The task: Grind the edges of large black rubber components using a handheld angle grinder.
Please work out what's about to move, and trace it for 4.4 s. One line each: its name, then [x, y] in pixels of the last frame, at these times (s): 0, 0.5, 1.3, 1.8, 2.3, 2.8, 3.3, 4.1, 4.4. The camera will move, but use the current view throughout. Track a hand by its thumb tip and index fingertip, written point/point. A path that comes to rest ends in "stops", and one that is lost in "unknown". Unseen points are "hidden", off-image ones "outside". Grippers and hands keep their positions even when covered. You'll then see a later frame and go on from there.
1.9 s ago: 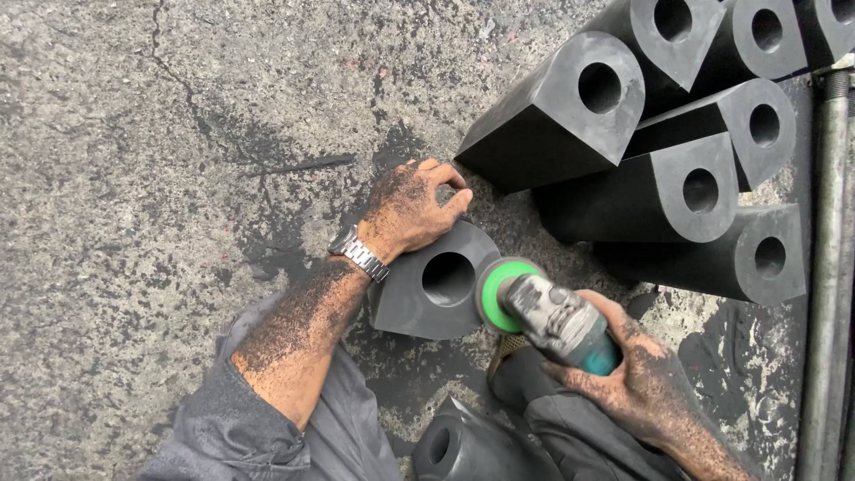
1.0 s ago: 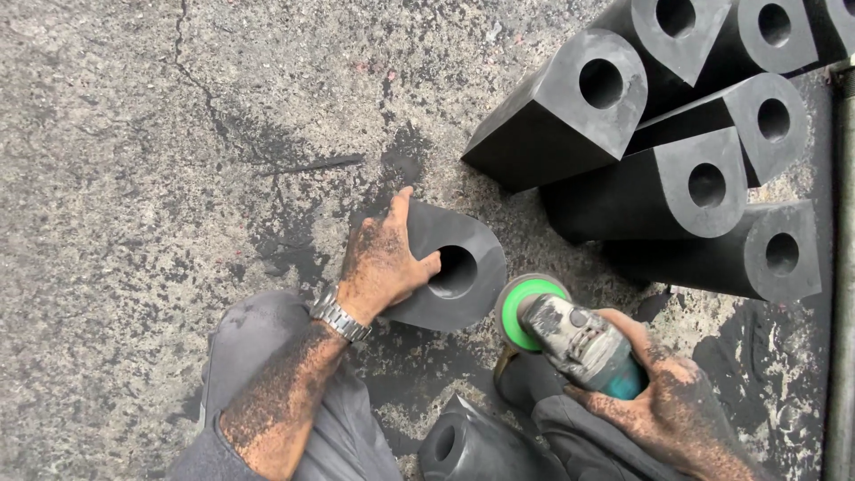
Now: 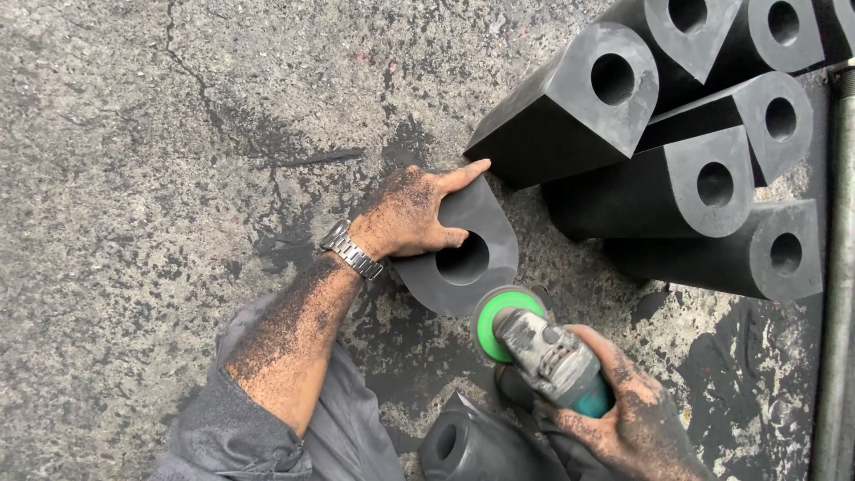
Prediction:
teal angle grinder with green disc: [548, 357] [558, 340] [546, 330] [543, 349] [555, 300] [565, 315] [595, 297] [547, 247] [557, 319]
black D-shaped rubber block with hole: [456, 251] [457, 250] [435, 264] [443, 264] [439, 263] [436, 262] [437, 259] [429, 265] [429, 265]
left hand: [462, 242]/[488, 157] [459, 244]/[489, 158] [460, 247]/[491, 192] [483, 208]/[478, 188] [468, 200]/[491, 188] [456, 202]/[485, 186] [452, 198]/[477, 183] [387, 124]/[404, 153] [359, 105]/[386, 133]
right hand: [546, 411]/[575, 330] [552, 390]/[581, 308] [554, 384]/[570, 299] [552, 401]/[556, 312] [549, 359]/[567, 277] [568, 373]/[587, 293] [585, 349]/[619, 276] [541, 299]/[567, 222] [562, 372]/[579, 288]

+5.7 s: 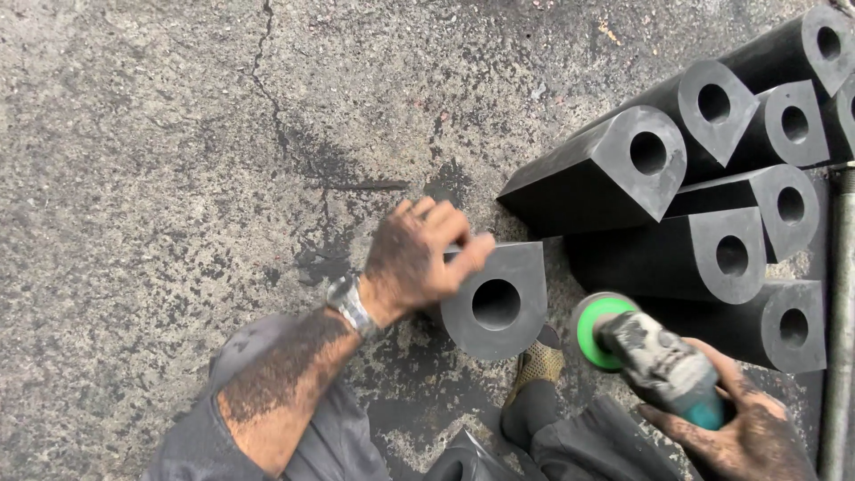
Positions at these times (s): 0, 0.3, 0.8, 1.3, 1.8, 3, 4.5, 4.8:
teal angle grinder with green disc: [657, 365] [664, 362] [611, 392] [590, 368] [530, 355] [395, 374] [500, 308] [557, 284]
black D-shaped rubber block with hole: [489, 297] [500, 313] [460, 248] [390, 214] [389, 192] [438, 245] [413, 241] [405, 238]
left hand: [488, 246]/[458, 249] [516, 382]/[507, 339] [434, 191]/[396, 200] [298, 185]/[304, 193] [324, 206]/[331, 216] [362, 262]/[365, 256] [339, 253]/[342, 252] [330, 251]/[334, 253]
right hand: [684, 395]/[685, 347] [642, 402]/[667, 362] [602, 424]/[627, 383] [584, 403]/[609, 357] [525, 396]/[545, 328] [390, 417]/[418, 350] [491, 345]/[521, 300] [540, 312]/[576, 284]

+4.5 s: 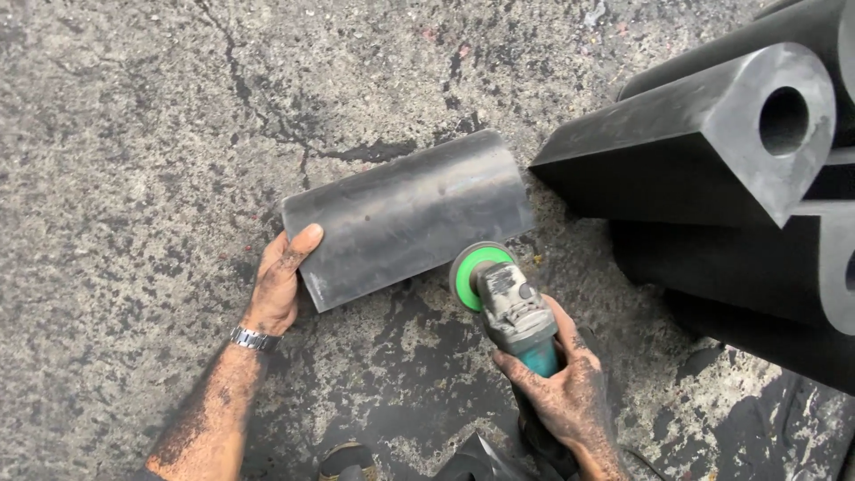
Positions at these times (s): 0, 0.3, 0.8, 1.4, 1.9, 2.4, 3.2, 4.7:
teal angle grinder with green disc: [513, 310] [589, 283] [627, 303] [612, 345] [613, 348] [571, 342] [497, 384] [486, 375]
black D-shaped rubber block with hole: [407, 220] [398, 216] [367, 159] [451, 255] [245, 294] [240, 303] [366, 267] [430, 238]
left hand: [312, 235]/[322, 224] [300, 232]/[311, 227] [496, 151]/[481, 152] [457, 277]/[454, 181] [267, 368]/[207, 293] [211, 425]/[212, 310] [261, 311]/[276, 270] [338, 305]/[352, 246]
right hand: [498, 359]/[540, 298] [563, 318]/[613, 281] [601, 331]/[642, 305] [606, 369]/[648, 342] [581, 391]/[628, 340] [540, 387]/[590, 335] [486, 437]/[530, 362] [466, 431]/[513, 360]

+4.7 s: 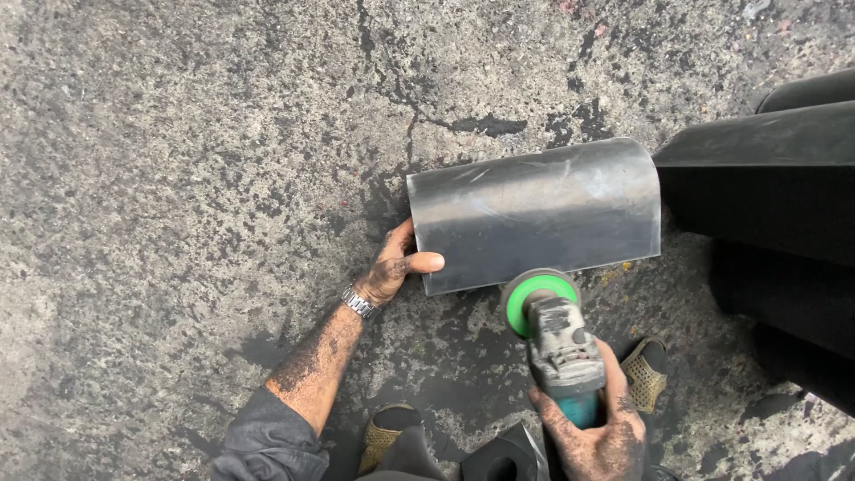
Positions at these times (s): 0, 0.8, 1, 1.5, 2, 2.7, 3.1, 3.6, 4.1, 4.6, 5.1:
teal angle grinder with green disc: [561, 350] [612, 321] [536, 336] [683, 295] [733, 341] [826, 380] [853, 389] [757, 359] [706, 324] [704, 303] [686, 288]
black D-shaped rubber block with hole: [534, 216] [495, 212] [494, 211] [490, 210] [474, 208] [568, 169] [583, 157] stops
left hand: [434, 265]/[440, 216] [415, 257]/[415, 214] [412, 256]/[413, 213] [409, 254]/[411, 214] [427, 225]/[414, 227] [588, 249]/[595, 194] outside/[686, 431] outside/[731, 423] [686, 422]/[695, 380] [684, 408]/[680, 359] [671, 388]/[670, 343]
right hand: [537, 396]/[589, 341] [590, 363]/[641, 318] [525, 379]/[570, 319] [648, 328]/[704, 298] [697, 369]/[736, 344] [781, 408]/[830, 375] [822, 418]/[848, 369] [732, 409]/[703, 366] [683, 378]/[675, 339] [686, 365]/[682, 329] [677, 350]/[684, 320]

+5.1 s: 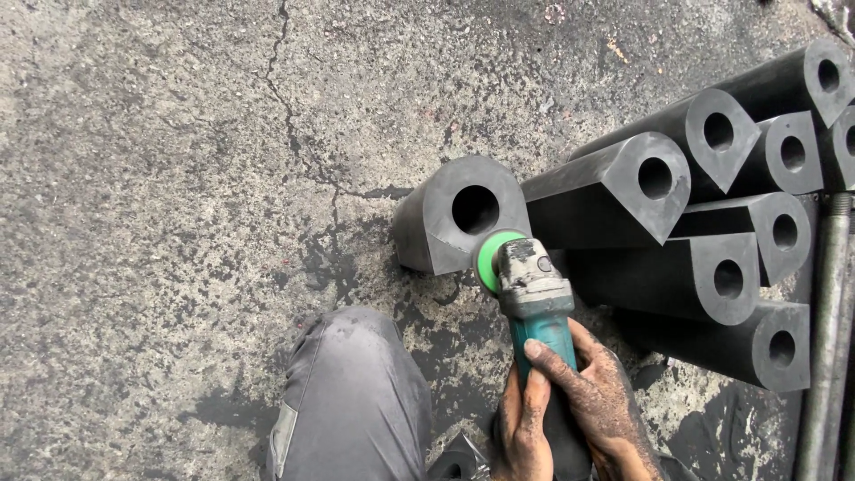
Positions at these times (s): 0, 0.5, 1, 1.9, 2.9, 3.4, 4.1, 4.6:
teal angle grinder with green disc: [534, 297] [535, 292] [520, 286] [511, 273] [515, 284] [559, 295] [543, 303] [539, 311]
left hand: [533, 367]/[539, 343] [529, 363]/[534, 339] [518, 362]/[523, 337] [503, 344]/[517, 320] [501, 355]/[515, 329] [547, 380]/[536, 356] [543, 367]/[529, 352] [540, 374]/[529, 353]
right hand: [535, 341]/[545, 324] [529, 339]/[542, 319] [511, 332]/[529, 309] [500, 321]/[523, 297] [503, 329]/[525, 310] [555, 341]/[562, 320] [537, 327]/[525, 340] [538, 334]/[528, 344]

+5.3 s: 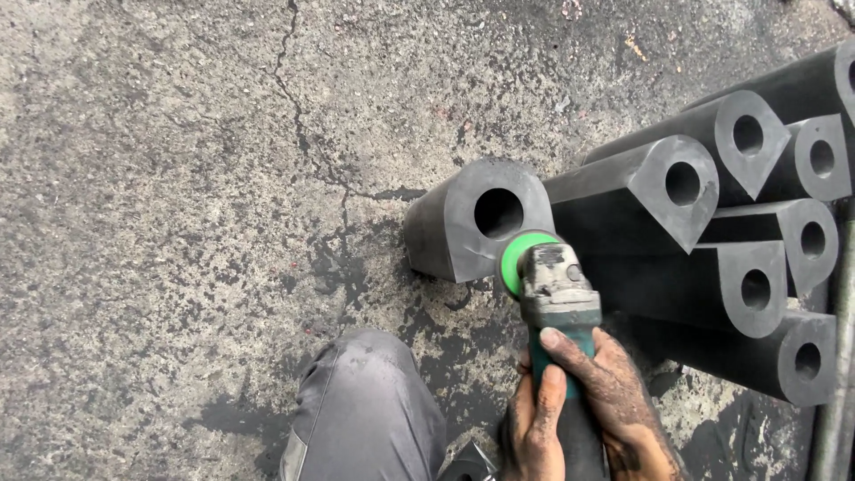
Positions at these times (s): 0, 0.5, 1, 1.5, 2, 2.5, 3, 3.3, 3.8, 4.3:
teal angle grinder with green disc: [558, 305] [545, 303] [562, 303] [562, 305] [553, 303] [543, 302] [520, 291] [564, 305] [562, 314] [564, 303]
left hand: [550, 372]/[545, 353] [540, 373]/[531, 357] [543, 360]/[534, 348] [548, 364]/[546, 348] [546, 365]/[544, 337] [541, 366]/[541, 338] [519, 357]/[520, 323] [557, 371]/[544, 354] [552, 381]/[543, 359] [553, 367]/[547, 350]
right hand: [550, 332]/[541, 346] [542, 332]/[541, 339] [550, 336]/[541, 345] [549, 332]/[537, 347] [544, 331]/[534, 343] [537, 330]/[531, 341] [514, 321]/[514, 329] [553, 333]/[539, 349] [553, 338]/[540, 355] [552, 330]/[540, 342]

